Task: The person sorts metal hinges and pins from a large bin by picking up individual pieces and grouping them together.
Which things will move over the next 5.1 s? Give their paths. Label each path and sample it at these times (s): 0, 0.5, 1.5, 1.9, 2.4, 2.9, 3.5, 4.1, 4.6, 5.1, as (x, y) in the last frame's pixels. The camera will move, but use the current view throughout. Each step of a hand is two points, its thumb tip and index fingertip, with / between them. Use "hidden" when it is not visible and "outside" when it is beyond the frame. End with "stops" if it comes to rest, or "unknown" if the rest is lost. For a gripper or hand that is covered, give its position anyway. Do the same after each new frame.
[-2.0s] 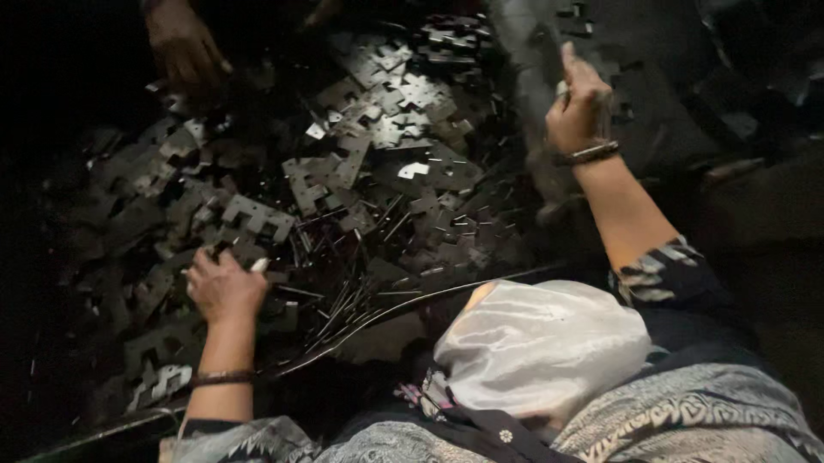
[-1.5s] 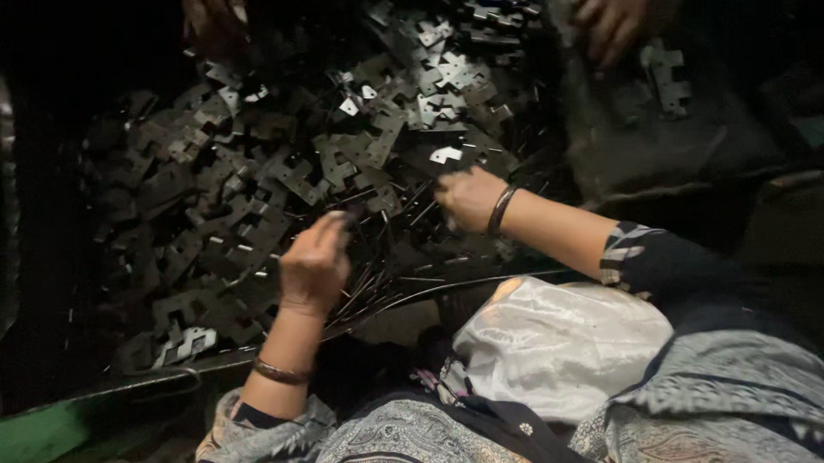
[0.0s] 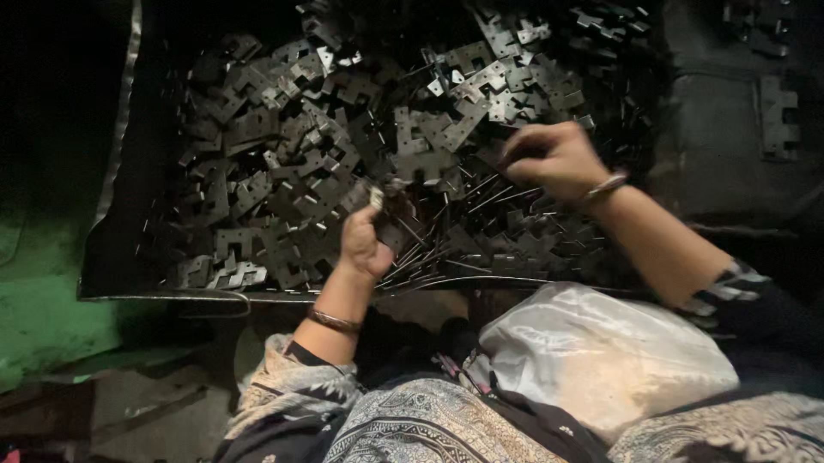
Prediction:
notched steel hinge leaf: (366, 198) (357, 231) (606, 91) outside (772, 116) (772, 116) hidden hidden hidden hidden
notched steel hinge leaf: hidden hidden hidden (331, 202) (317, 174) (386, 259) (306, 212) (504, 168) outside hidden
dark steel hinge leaf: hidden hidden hidden hidden (504, 142) (520, 133) (460, 181) (515, 174) hidden hidden
notched steel hinge leaf: hidden hidden hidden hidden hidden hidden hidden hidden (380, 238) (276, 195)
left hand: (379, 195)/(393, 185) (348, 220)/(360, 202) (340, 210)/(328, 167) (324, 210)/(321, 200) (340, 189)/(336, 175) (375, 264)/(370, 266) (314, 200)/(318, 189) (402, 257)/(381, 214) (354, 245)/(358, 232) (261, 204)/(250, 153)
right hand: (513, 171)/(505, 158) (428, 208)/(410, 175) (624, 106)/(632, 76) (813, 125)/outside (485, 196)/(479, 145) (534, 142)/(531, 124) (480, 191)/(469, 167) (532, 178)/(511, 158) outside (514, 243)/(483, 218)

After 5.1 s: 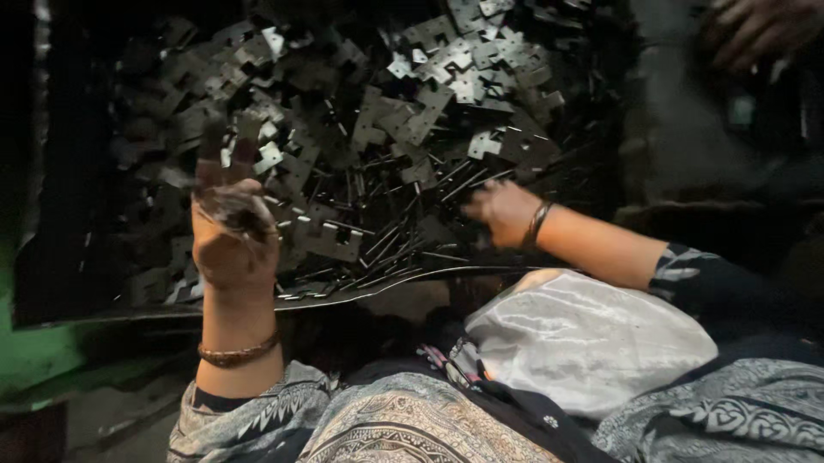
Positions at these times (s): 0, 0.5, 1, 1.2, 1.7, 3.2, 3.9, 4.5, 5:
notched steel hinge leaf: (232, 206) (401, 208) (319, 174) (326, 207) (381, 208) (744, 98) hidden hidden hidden
dark steel hinge leaf: hidden (513, 150) (484, 196) (498, 192) (395, 213) hidden hidden hidden hidden
notched steel hinge leaf: hidden hidden hidden hidden hidden (373, 220) (344, 209) (573, 114) (762, 80)
dark steel hinge leaf: hidden hidden hidden hidden hidden (449, 225) (449, 158) (563, 123) hidden
left hand: (226, 209)/(211, 154) (380, 203)/(399, 184) (352, 177)/(354, 164) (351, 206)/(351, 183) (391, 208)/(418, 196) (359, 219)/(373, 202) (358, 201)/(358, 180) (306, 237)/(316, 221) (342, 218)/(352, 205)
right hand: (495, 236)/(463, 211) (505, 181)/(501, 165) (497, 203)/(490, 168) (508, 198)/(495, 160) (409, 228)/(375, 179) (466, 226)/(453, 209) (453, 171)/(444, 129) (574, 138)/(578, 115) (741, 106)/(766, 64)

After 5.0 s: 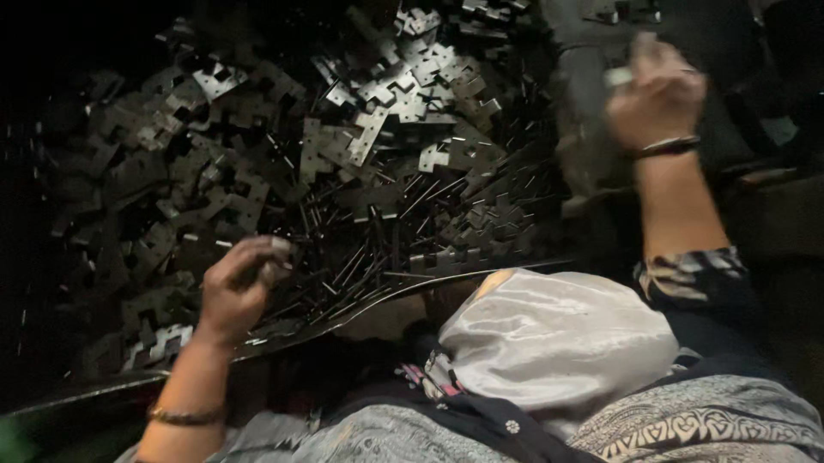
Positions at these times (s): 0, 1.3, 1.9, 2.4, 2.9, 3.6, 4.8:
notched steel hinge leaf: (644, 62) (651, 85) (651, 85) hidden hidden hidden hidden
notched steel hinge leaf: (268, 264) (242, 259) (260, 267) (265, 276) (342, 255) (638, 40) (666, 74)
dark steel hinge leaf: hidden (455, 192) (425, 192) (423, 198) (365, 197) (638, 33) hidden
left hand: (276, 265)/(283, 250) (278, 250)/(276, 238) (270, 253)/(274, 232) (278, 257)/(283, 237) (326, 237)/(338, 209) (235, 286)/(238, 263) (311, 232)/(311, 230)
right hand: (638, 83)/(650, 42) (472, 196)/(453, 169) (444, 218)/(425, 171) (449, 225)/(422, 207) (381, 214)/(364, 188) (642, 75)/(656, 24) (435, 160)/(432, 136)

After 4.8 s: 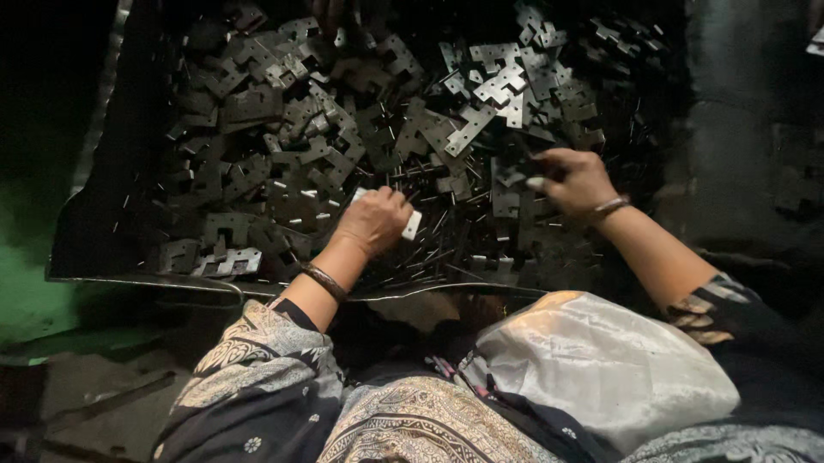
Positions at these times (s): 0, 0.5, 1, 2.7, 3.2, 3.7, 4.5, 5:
dark steel hinge leaf: (530, 157) (538, 196) (516, 181) hidden hidden hidden hidden hidden
notched steel hinge leaf: hidden hidden hidden (354, 139) (402, 212) (388, 195) (490, 173) (688, 134)
dark steel hinge leaf: hidden hidden hidden (523, 173) (526, 171) (500, 226) (501, 182) (696, 140)
left hand: (396, 212)/(395, 211) (391, 213)/(398, 209) (392, 180)/(401, 168) (358, 191)/(359, 179) (388, 212)/(397, 205) (386, 204)/(392, 201) (398, 219)/(385, 186) (353, 236)/(326, 209)
right hand: (533, 182)/(536, 159) (537, 210)/(542, 187) (529, 186)/(526, 165) (526, 177)/(515, 162) (544, 177)/(546, 166) (524, 227)/(513, 211) (538, 200)/(517, 163) (695, 165)/(711, 134)

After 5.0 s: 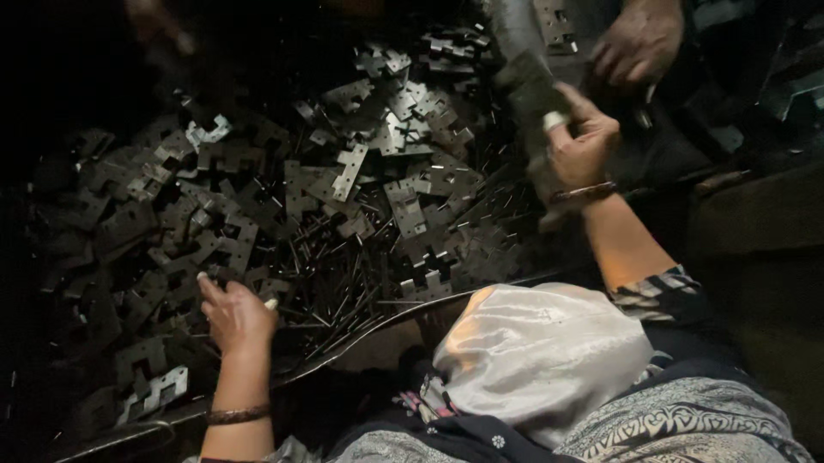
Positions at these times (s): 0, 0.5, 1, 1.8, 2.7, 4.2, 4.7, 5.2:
notched steel hinge leaf: (534, 96) (564, 95) (581, 99) hidden hidden hidden hidden hidden
notched steel hinge leaf: hidden (247, 299) (136, 316) (327, 270) (355, 230) hidden hidden hidden
dark steel hinge leaf: hidden hidden (410, 190) (418, 178) (362, 218) hidden hidden hidden
notched steel hinge leaf: hidden hidden hidden hidden hidden (204, 245) (286, 243) (357, 215)
dark steel hinge leaf: hidden hidden hidden hidden hidden (431, 160) (403, 173) (358, 204)
left hand: (271, 306)/(230, 291) (273, 317)/(265, 294) (157, 319)/(155, 273) (324, 276)/(324, 270) (354, 262)/(354, 240) (252, 254)/(234, 223) (309, 250)/(310, 238) (356, 246)/(350, 217)
right hand: (546, 126)/(549, 94) (532, 145)/(535, 117) (434, 239)/(416, 228) (413, 183)/(402, 155) (387, 229)/(353, 202) (436, 176)/(430, 151) (426, 184)/(415, 156) (384, 222)/(361, 197)

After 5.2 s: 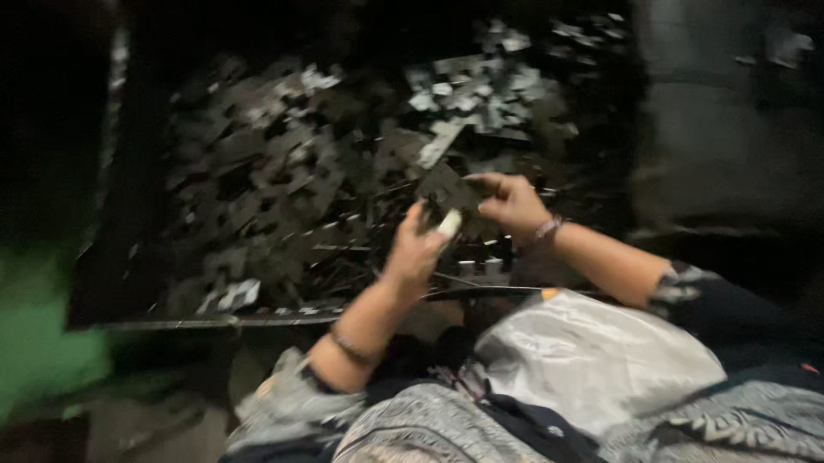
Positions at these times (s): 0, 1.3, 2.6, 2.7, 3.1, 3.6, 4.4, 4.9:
notched steel hinge leaf: (444, 199) (742, 129) hidden hidden hidden hidden hidden hidden
shiny steel hinge leaf: hidden (338, 206) (435, 197) (465, 179) (745, 88) (742, 107) (739, 137) (739, 137)
notched steel hinge leaf: hidden hidden hidden hidden (323, 210) (316, 192) (392, 198) (318, 208)
dark steel hinge leaf: hidden hidden hidden hidden hidden hidden (493, 180) (517, 165)
left hand: (441, 226)/(441, 198) (312, 185)/(331, 163) (394, 215)/(385, 196) (355, 208)/(330, 182) (327, 247)/(329, 199) (334, 188)/(329, 179) (389, 202)/(383, 197) (317, 201)/(319, 192)
right hand: (473, 211)/(458, 182) (513, 193)/(514, 158) (473, 210)/(454, 180) (494, 192)/(476, 170) (721, 126)/(741, 79) (508, 189)/(501, 151) (506, 207)/(501, 188) (522, 154)/(516, 132)

